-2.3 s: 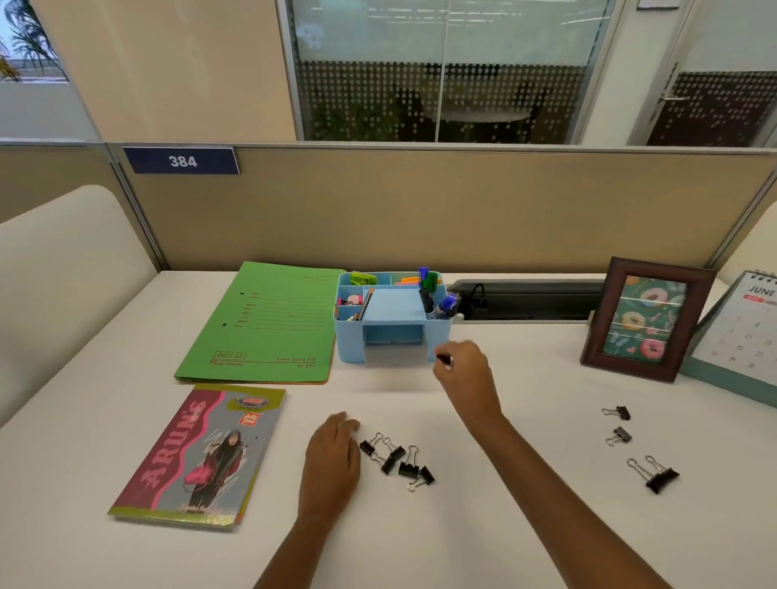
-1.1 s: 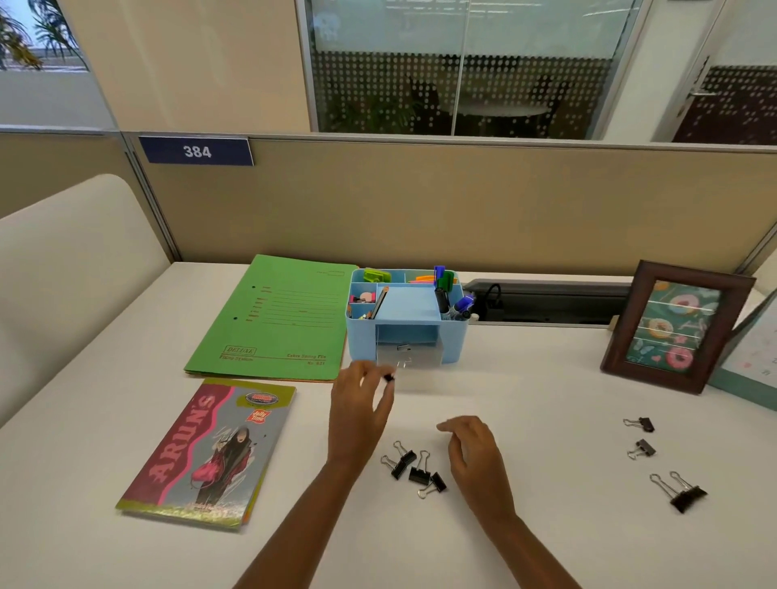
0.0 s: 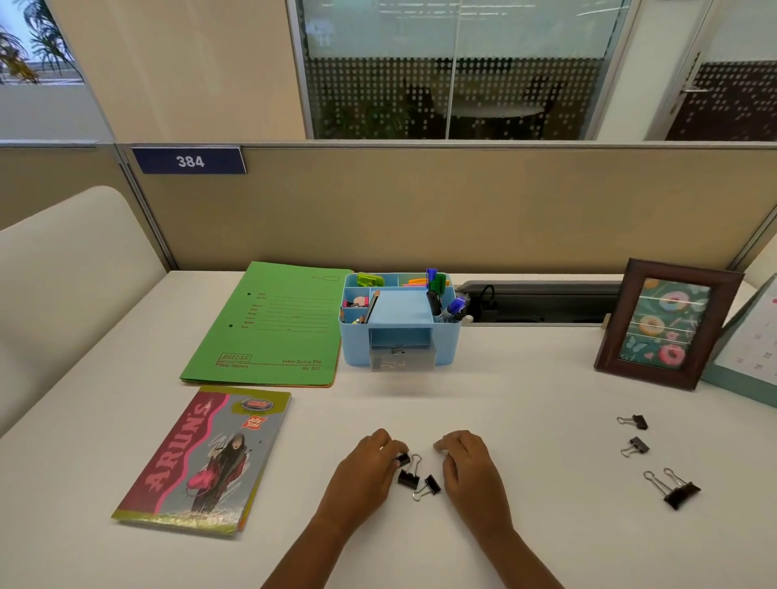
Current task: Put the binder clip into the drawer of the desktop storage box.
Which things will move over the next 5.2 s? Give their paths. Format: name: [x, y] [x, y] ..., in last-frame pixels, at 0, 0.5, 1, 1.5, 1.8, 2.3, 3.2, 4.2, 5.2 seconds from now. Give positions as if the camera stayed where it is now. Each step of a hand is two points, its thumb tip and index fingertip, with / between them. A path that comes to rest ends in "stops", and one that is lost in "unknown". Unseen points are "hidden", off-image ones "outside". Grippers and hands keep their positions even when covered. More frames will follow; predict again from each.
black binder clip: [403, 459] [403, 459] [403, 459] [402, 454] [406, 387] [388, 347] hidden hidden hidden
black binder clip: [431, 486] [431, 486] [431, 486] [431, 486] [431, 486] [431, 486] [456, 449] hidden hidden
left hand: [396, 450]/[406, 437] [394, 401]/[406, 385] [392, 398]/[421, 385] [408, 452]/[412, 434] [411, 412]/[406, 394] [382, 381]/[394, 357] [362, 441]/[364, 434] [365, 443]/[368, 433] [366, 446]/[371, 434]
right hand: [454, 456]/[437, 452] [456, 462]/[438, 457] [456, 463]/[437, 458] [456, 462]/[438, 455] [456, 463]/[437, 458] [449, 463]/[433, 459] [442, 449]/[444, 442] [400, 481]/[403, 467] [419, 354]/[413, 331]

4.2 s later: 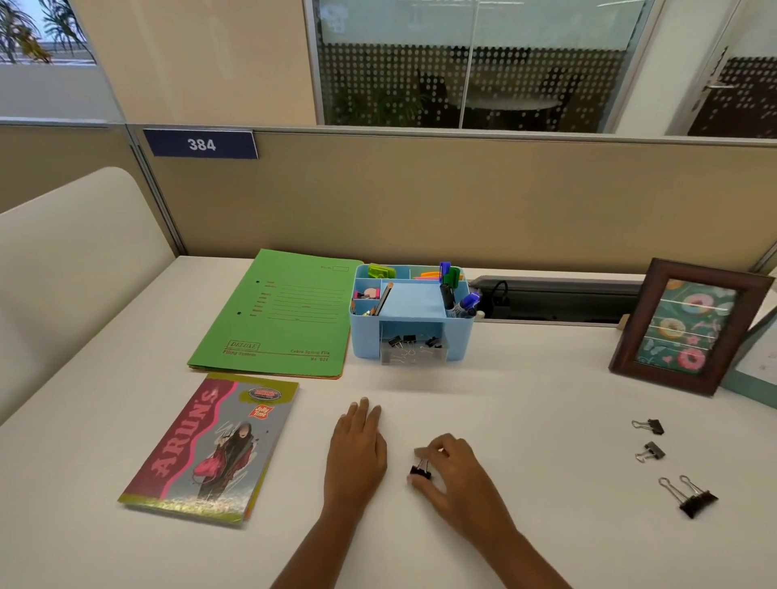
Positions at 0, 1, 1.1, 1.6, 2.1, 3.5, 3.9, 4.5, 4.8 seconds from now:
grey binder clip: [653, 451] [653, 451] [653, 451] [653, 451] [653, 451] [653, 451] [653, 451] [604, 452] [564, 443]
left hand: [373, 436]/[376, 426] [373, 440]/[379, 427] [373, 438]/[377, 429] [389, 445]/[382, 439] [422, 459]/[410, 450] [433, 460]/[422, 426] [431, 459]/[419, 439] [432, 462]/[418, 451] [425, 464]/[417, 449]
right hand: [408, 477]/[411, 462] [430, 348]/[425, 325] [439, 363]/[435, 341] [567, 429]/[560, 415] [639, 438]/[643, 426] [463, 348]/[460, 335] [601, 447]/[590, 431] [627, 512]/[610, 477] [571, 455]/[561, 444]

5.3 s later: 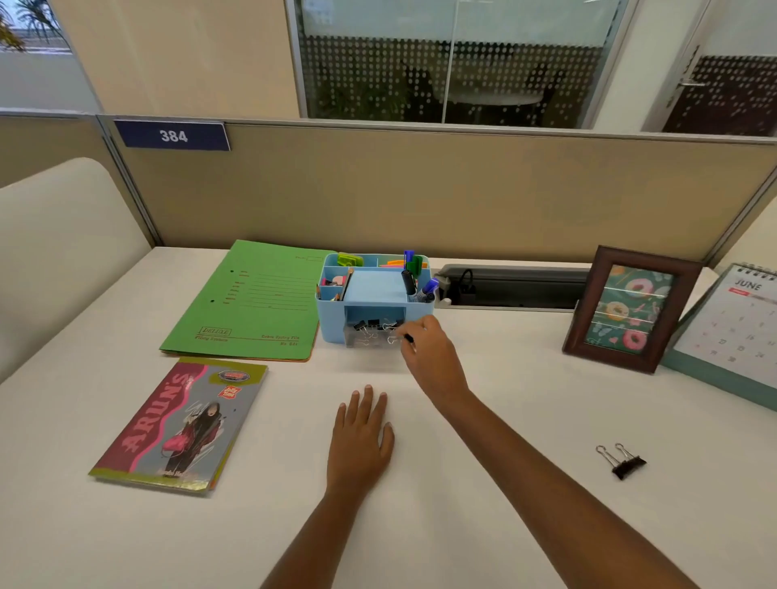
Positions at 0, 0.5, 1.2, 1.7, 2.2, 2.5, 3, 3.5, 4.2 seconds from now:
black binder clip: [620, 470] [620, 470] [620, 470] [602, 450] [571, 445] [525, 424] [394, 323] hidden hidden
left hand: [388, 425]/[383, 405] [389, 438]/[388, 426] [387, 437]/[381, 430] [393, 439]/[383, 433] [396, 437]/[385, 428] [394, 440]/[386, 432] [396, 426]/[389, 396] [396, 438]/[393, 416] [414, 442]/[408, 431]
right hand: [405, 329]/[402, 321] [409, 312]/[402, 300] [555, 448]/[543, 427] [589, 483]/[582, 459] [553, 464]/[557, 447] [524, 444]/[520, 435] [396, 335]/[393, 321] [406, 327]/[397, 312] [584, 444]/[577, 439]

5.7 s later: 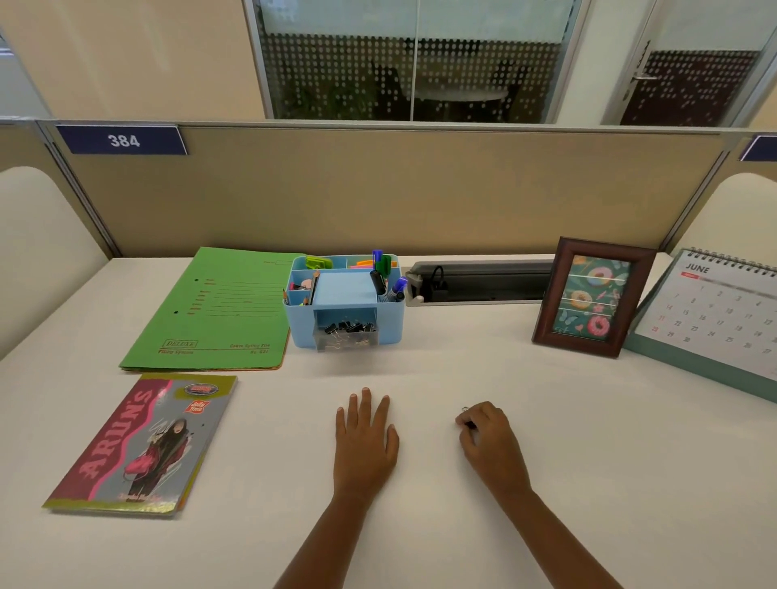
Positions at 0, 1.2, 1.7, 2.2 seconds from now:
black binder clip: [469, 420] [354, 315] hidden hidden
left hand: [389, 438]/[386, 425] [344, 406]/[343, 389] [342, 407]/[343, 396] [342, 407]/[344, 397]
right hand: [470, 432]/[460, 429] [353, 311]/[351, 304] [346, 368]/[341, 355] [342, 364]/[336, 338]

